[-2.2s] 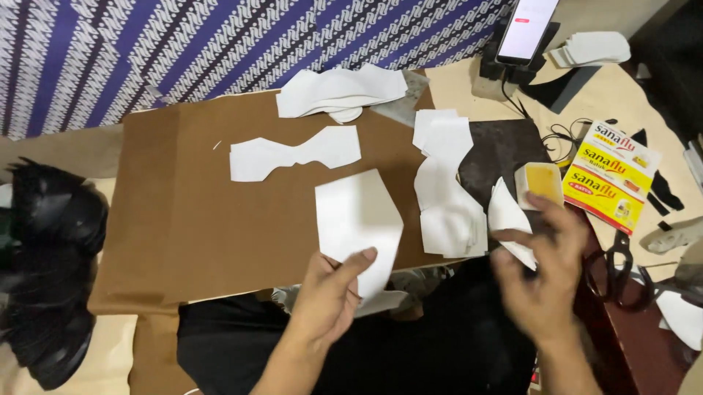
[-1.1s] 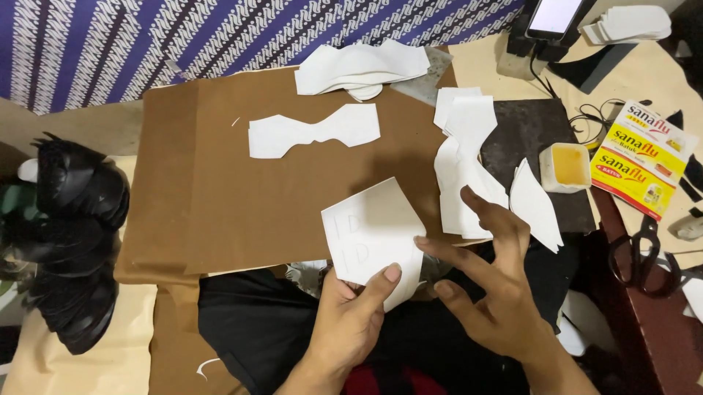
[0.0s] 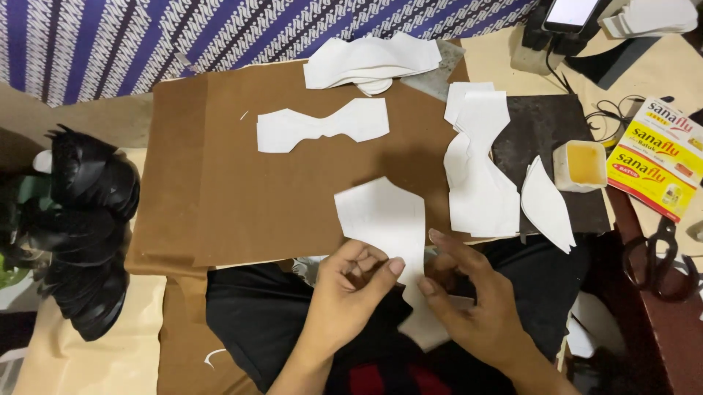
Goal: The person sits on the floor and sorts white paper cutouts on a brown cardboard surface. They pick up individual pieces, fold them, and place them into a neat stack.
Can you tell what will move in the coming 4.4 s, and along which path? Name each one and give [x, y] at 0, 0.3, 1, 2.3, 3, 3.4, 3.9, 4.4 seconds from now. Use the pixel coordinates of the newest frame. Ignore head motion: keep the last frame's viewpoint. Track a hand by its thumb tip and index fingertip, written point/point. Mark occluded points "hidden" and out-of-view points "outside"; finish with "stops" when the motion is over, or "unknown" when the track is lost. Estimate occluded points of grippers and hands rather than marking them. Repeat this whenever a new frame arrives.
white bow-shaped paper cutout: [406, 269] [401, 260] [402, 268] [380, 237] [338, 220] [338, 216] [329, 150] [322, 132]
left hand: [401, 262]/[388, 273] [397, 261]/[382, 273] [374, 250]/[393, 231] [375, 247]/[378, 221] [332, 225]/[317, 208] [268, 203]/[262, 192] [272, 159]/[265, 167] [272, 143]/[265, 152]
right hand: [425, 284]/[439, 235] [421, 281]/[413, 249] [420, 292]/[421, 272] [424, 318]/[412, 305] [403, 295]/[452, 219] [420, 223]/[458, 164] [381, 141]/[407, 109] [372, 120]/[393, 89]

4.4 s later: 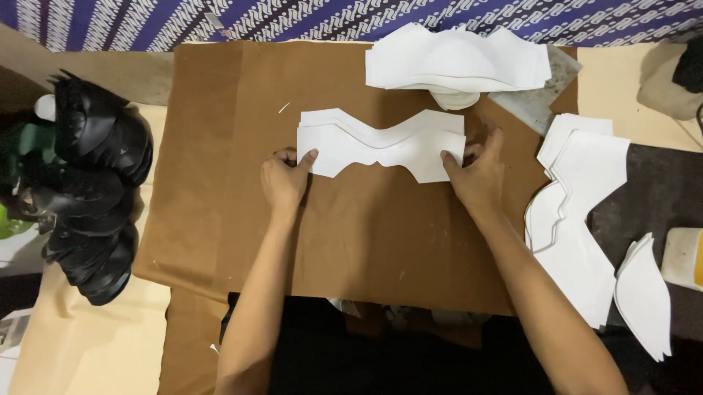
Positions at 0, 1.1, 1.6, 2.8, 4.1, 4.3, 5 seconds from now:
white bow-shaped paper cutout: [576, 214] [576, 214] [576, 214] [444, 301] [456, 350] [451, 363] [448, 363]
left hand: [314, 153]/[303, 162] [315, 154]/[293, 154] [376, 245]/[374, 238] [532, 340]/[510, 300] outside outside outside
right hand: [448, 155]/[485, 121] [450, 160]/[496, 124] [610, 200]/[688, 178] outside outside outside outside

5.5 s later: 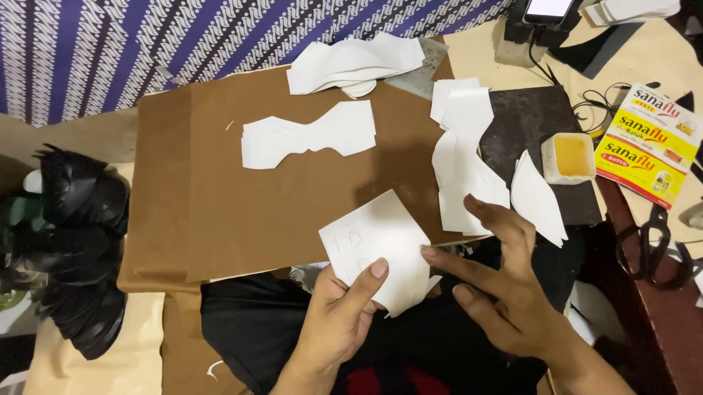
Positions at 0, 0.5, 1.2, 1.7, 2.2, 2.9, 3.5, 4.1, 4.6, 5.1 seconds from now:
white bow-shaped paper cutout: [387, 271] [378, 258] [384, 254] [390, 262] [393, 259] [384, 254] [388, 251] [381, 241] [366, 234] [362, 234]
left hand: [381, 264]/[396, 235] [360, 232]/[381, 215] [389, 266]/[376, 273] [384, 256]/[373, 263] [369, 251]/[376, 231] [378, 255]/[387, 240] [383, 266]/[395, 247] [374, 249]/[382, 238] [359, 242]/[365, 225] [356, 242]/[359, 214]
right hand: [461, 284]/[432, 255] [428, 308]/[437, 248] [415, 276]/[412, 236] [414, 281]/[402, 259] [412, 278]/[411, 254] [402, 283]/[391, 265] [413, 271]/[391, 249] [408, 283]/[390, 274] [413, 309]/[400, 295] [399, 303]/[395, 293]

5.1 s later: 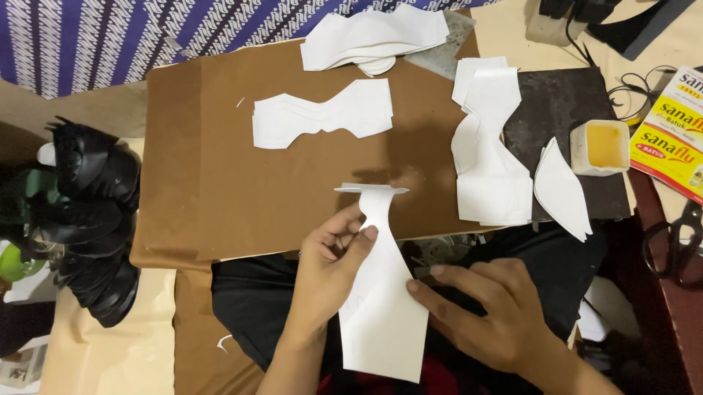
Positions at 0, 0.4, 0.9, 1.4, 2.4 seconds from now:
white bow-shaped paper cutout: [376, 219] [367, 214] [330, 212] [329, 171] [319, 129]
left hand: [372, 230]/[376, 200] [364, 225]/[362, 198] [296, 206]/[290, 202] [265, 180]/[262, 183] [270, 142]/[263, 154]
right hand: [416, 296]/[413, 286] [429, 290]/[437, 313] [399, 264]/[435, 193] [387, 167]/[411, 114] [374, 120]/[391, 90]

